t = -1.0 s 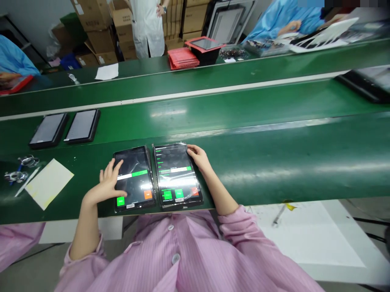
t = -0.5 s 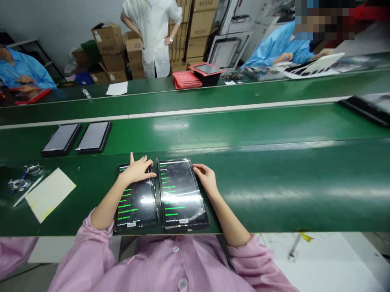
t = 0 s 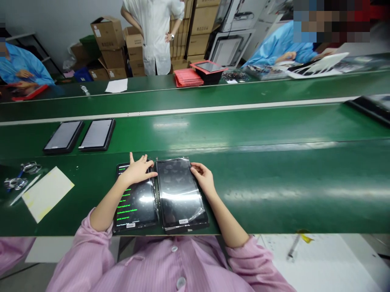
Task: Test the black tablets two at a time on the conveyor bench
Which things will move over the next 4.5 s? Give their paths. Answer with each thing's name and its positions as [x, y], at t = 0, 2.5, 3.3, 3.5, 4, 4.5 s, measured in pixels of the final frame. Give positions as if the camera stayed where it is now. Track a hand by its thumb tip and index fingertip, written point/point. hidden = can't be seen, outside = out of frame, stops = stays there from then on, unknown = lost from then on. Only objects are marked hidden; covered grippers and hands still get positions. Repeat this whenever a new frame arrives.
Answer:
black tablet: [137, 197] [228, 223] [192, 146] [189, 133] [204, 136] [204, 136]
black tablet: [181, 193] [236, 189] [209, 140] [204, 128] [223, 126] [223, 126]
black tablet: [97, 135] [97, 135] [97, 135] [97, 135] [133, 133] [144, 144]
left hand: [157, 172]/[152, 168] [182, 168]/[180, 157] [208, 154]/[217, 148] [197, 145]/[193, 132] [130, 140]/[133, 135] unknown
right hand: [191, 168]/[191, 165] [227, 159]/[219, 162] [247, 163]/[237, 161] [234, 163]/[231, 162] [221, 164]/[219, 161] [222, 162]/[218, 159]

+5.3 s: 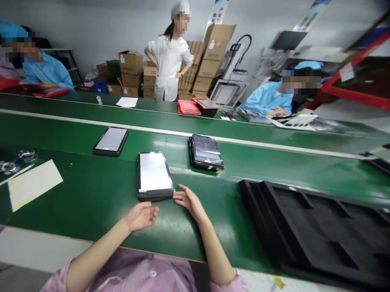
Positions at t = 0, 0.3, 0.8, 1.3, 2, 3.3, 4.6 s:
black tablet: [154, 174] [154, 179] [154, 179] [161, 188] [172, 202] stops
black tablet: [112, 140] [112, 140] [111, 136] [113, 148] [128, 193] stops
left hand: [153, 204]/[154, 206] [110, 168]/[116, 164] [109, 148]/[115, 147] [120, 160]/[117, 162] [117, 246]/[120, 248] [124, 223]/[110, 199] [114, 202]/[110, 184]
right hand: [185, 188]/[179, 186] [178, 188]/[171, 191] [179, 188]/[171, 192] unknown

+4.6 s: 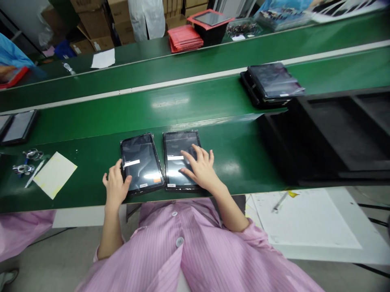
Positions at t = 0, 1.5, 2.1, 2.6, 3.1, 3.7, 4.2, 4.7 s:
black tablet: [183, 161] [183, 161] [187, 161] [187, 161] [190, 159] [188, 162] [185, 153] [187, 155]
black tablet: [141, 163] [143, 168] [143, 168] [143, 169] [141, 170] [143, 169] [147, 169] [149, 170]
left hand: [130, 174]/[121, 160] [150, 139]/[151, 130] [151, 126]/[153, 137] [151, 126]/[155, 135] [160, 137]/[165, 134] [147, 140]/[151, 126] [148, 157]/[152, 127] [146, 135]/[152, 127]
right hand: [182, 168]/[182, 153] [194, 134]/[187, 140] [198, 131]/[190, 134] [200, 128]/[196, 135] [209, 121]/[194, 128] [193, 132]/[188, 137] [190, 140]/[195, 123] [198, 130]/[199, 123]

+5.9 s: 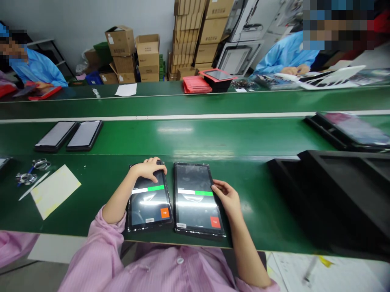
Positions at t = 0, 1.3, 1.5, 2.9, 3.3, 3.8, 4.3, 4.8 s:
left hand: [155, 182]/[165, 175] [155, 182]/[163, 172] [155, 182]/[163, 172] [156, 182]/[164, 171] [155, 182]/[163, 171] [155, 181]/[161, 168] [124, 204]/[123, 197] [131, 211]/[125, 193]

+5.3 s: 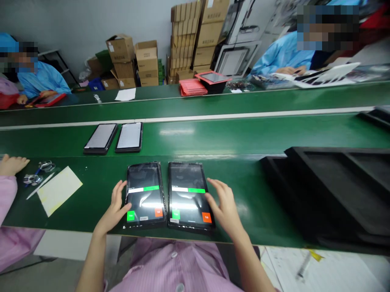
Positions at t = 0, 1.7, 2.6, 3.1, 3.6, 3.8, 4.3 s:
black tablet: [190, 194] [190, 200] [199, 196] [220, 176] [237, 158] [231, 144] [253, 126]
black tablet: [146, 193] [146, 201] [147, 196] [187, 190] [238, 182] [235, 164] [255, 142]
black tablet: [101, 138] [101, 138] [101, 138] [101, 138] [101, 138] [101, 138] [136, 134]
left hand: [131, 200]/[128, 182] [173, 183]/[169, 176] [122, 197]/[127, 184] unknown
right hand: [205, 191]/[204, 178] [203, 173]/[203, 169] [210, 184]/[209, 183] [232, 180]/[235, 172] [223, 180]/[227, 181] [218, 157]/[221, 159] [180, 149]/[182, 149]

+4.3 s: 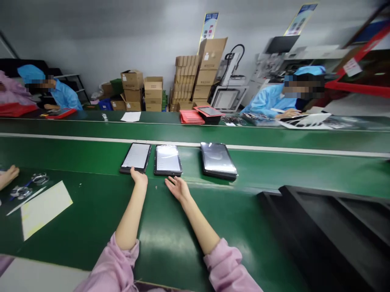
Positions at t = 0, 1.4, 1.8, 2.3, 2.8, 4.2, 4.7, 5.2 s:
black tablet: [168, 160] [186, 214] [187, 224] [187, 224] [187, 224] [187, 224] [187, 224] [191, 230]
black tablet: [136, 157] [147, 198] [144, 214] [143, 213] [144, 210] [144, 213] [143, 214] [145, 222]
left hand: [132, 167]/[135, 162] [146, 238]/[144, 233] [124, 263]/[132, 260] [135, 243]/[124, 218] [136, 242]/[122, 214] [133, 223]/[128, 202] [128, 212]/[125, 195] [161, 187]/[159, 183]
right hand: [177, 175]/[178, 175] [196, 251]/[196, 263] [216, 279]/[205, 272] [188, 276]/[177, 239] outside [179, 231]/[181, 216] [220, 237]/[233, 221] [191, 190]/[189, 182]

